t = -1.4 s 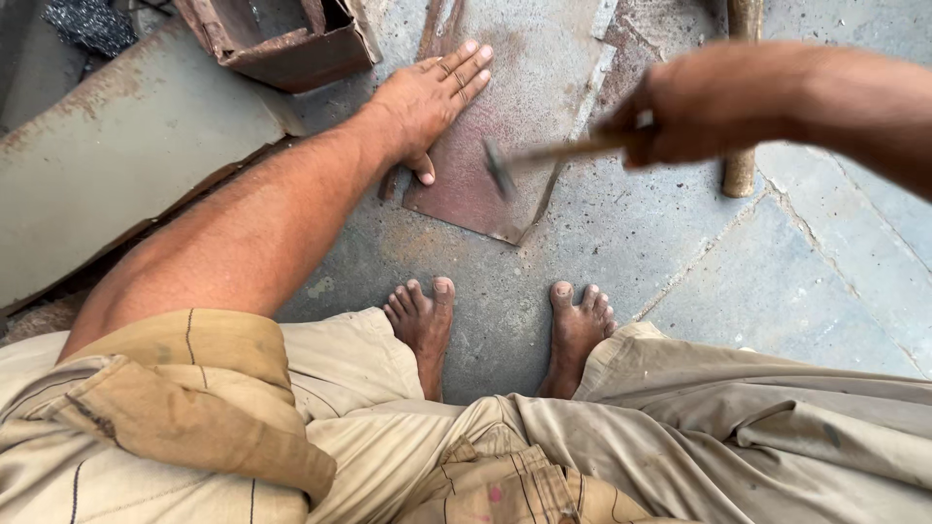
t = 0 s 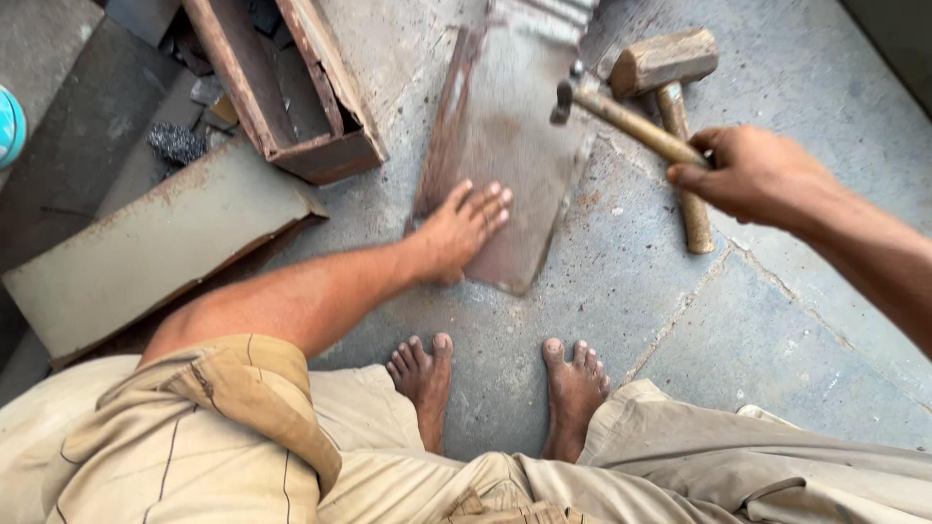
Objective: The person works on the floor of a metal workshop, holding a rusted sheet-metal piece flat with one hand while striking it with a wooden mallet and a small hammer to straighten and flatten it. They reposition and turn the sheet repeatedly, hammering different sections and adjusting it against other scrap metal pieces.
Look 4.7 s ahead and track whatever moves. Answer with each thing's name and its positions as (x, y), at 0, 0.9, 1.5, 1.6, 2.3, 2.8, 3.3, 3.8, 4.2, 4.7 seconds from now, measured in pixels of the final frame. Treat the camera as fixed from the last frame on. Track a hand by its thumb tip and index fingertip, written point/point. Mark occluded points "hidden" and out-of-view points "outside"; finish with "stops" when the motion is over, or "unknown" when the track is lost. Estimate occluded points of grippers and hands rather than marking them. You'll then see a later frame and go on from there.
rusted sheet-metal piece: (510, 109) (490, 158) (495, 156) (498, 149) (506, 117) (514, 41) (479, 162) (507, 128) (506, 132) (506, 122)
small ball-peen hammer: (641, 128) (489, 121) (495, 188) (537, 229) (661, 294) (685, 289) stops
wooden mallet: (673, 109) (673, 109) (673, 109) (673, 109) (673, 109) (687, 103) (624, 134) (591, 246) (567, 247) (554, 297)
left hand: (462, 272)/(500, 203) (445, 221)/(470, 140) (448, 218)/(476, 144) (446, 219)/(478, 145) (458, 226)/(478, 142) (504, 236)/(489, 139) (454, 241)/(493, 151) (457, 242)/(500, 148) stops
right hand: (677, 178)/(690, 166) (608, 213)/(577, 160) (597, 267)/(566, 226) (611, 279)/(581, 246) (711, 307)/(698, 283) (655, 187)/(669, 175) (653, 237)/(680, 219) (651, 295)/(665, 274) (630, 298)/(643, 287) (613, 310)/(622, 300)

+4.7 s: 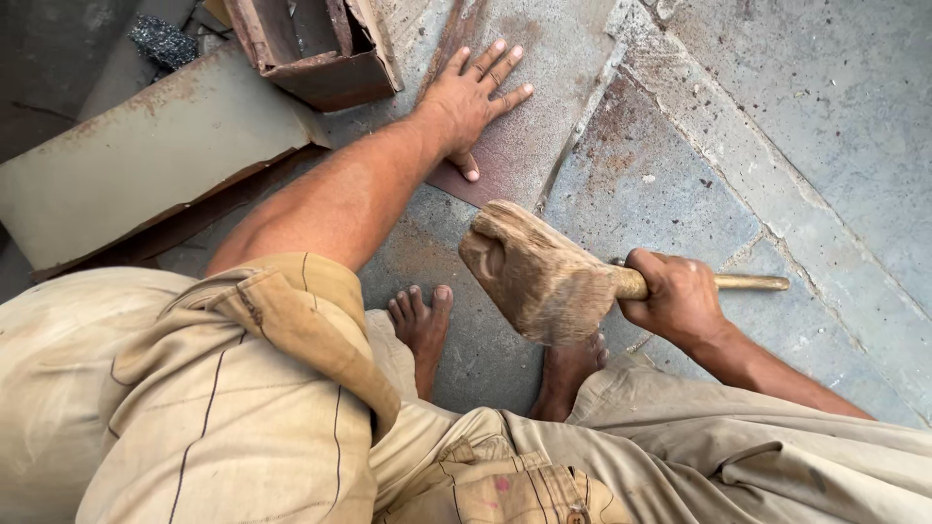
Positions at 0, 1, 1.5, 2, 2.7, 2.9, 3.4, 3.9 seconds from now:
rusted sheet-metal piece: (542, 58) (540, 55) (542, 46) (538, 41) (535, 44) (539, 34) (542, 24) (535, 54)
wooden mallet: (575, 277) (559, 233) (811, 164) (789, 182) (631, 186) (626, 220) (600, 250) (756, 149)
left hand: (470, 187)/(530, 87) (462, 160)/(531, 93) (464, 161)/(532, 86) (462, 159)/(529, 86) (460, 156)/(527, 84) (458, 158)/(524, 87) (458, 157)/(526, 85) (459, 155)/(516, 53)
right hand: (627, 285)/(638, 275) (611, 280)/(625, 265) (692, 211)/(705, 198) (680, 225)/(691, 220) (644, 241)/(659, 240) (644, 256)/(655, 243) (640, 289)/(646, 274) (664, 209)/(679, 215)

